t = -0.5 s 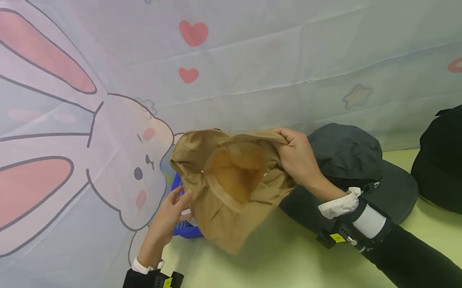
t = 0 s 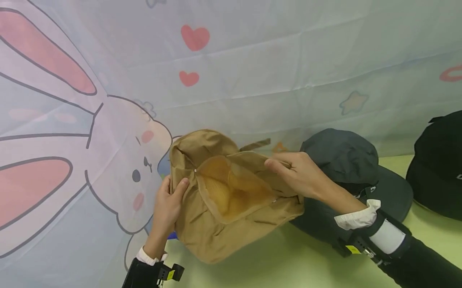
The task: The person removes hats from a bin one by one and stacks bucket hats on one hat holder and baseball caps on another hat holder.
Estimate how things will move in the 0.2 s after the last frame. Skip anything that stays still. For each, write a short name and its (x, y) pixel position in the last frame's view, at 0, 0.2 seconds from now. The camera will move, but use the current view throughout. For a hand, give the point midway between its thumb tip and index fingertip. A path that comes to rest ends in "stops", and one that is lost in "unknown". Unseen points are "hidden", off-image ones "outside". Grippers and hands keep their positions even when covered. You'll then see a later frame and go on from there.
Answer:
right hand: (271, 165) (288, 162)

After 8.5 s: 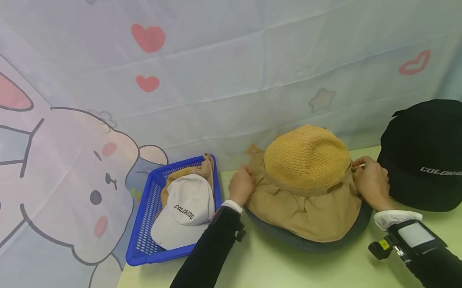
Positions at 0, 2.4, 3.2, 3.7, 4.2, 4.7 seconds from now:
left hand: (254, 174) (255, 198) (259, 189) (263, 187) (261, 193) (218, 191)

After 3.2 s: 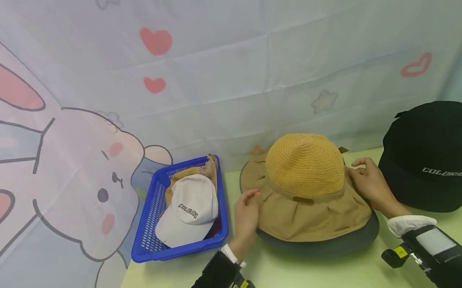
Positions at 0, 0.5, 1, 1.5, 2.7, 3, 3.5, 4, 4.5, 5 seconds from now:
white Colorado baseball cap: (188, 209) (188, 209) (188, 209) (188, 209) (188, 209) (190, 214) (190, 213) (188, 209) (188, 205) (186, 183)
left hand: (262, 189) (266, 187) (264, 193) (221, 190) (182, 199) (188, 203) (191, 206) (182, 203) (180, 195) (175, 182)

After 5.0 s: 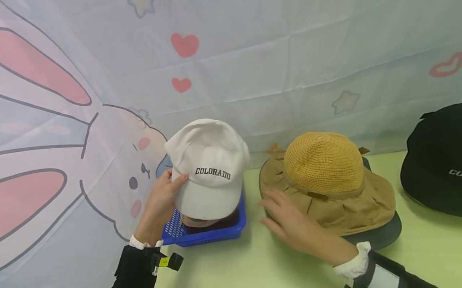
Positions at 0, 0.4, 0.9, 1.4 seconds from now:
white Colorado baseball cap: (209, 168) (213, 172) (217, 174) (219, 150)
left hand: (197, 170) (202, 174) (209, 173) (220, 165)
right hand: (263, 205) (266, 178) (243, 194) (255, 153)

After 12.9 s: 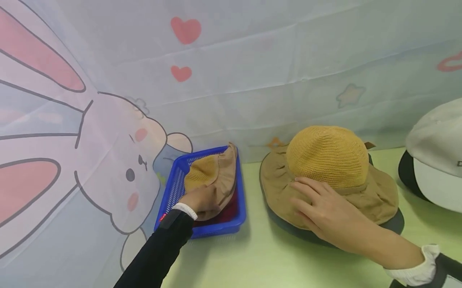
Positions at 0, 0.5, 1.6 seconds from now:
pinkish beige bucket hat with yellow crown: (212, 180) hidden (203, 171)
right hand: (294, 205) (265, 211) (244, 173)

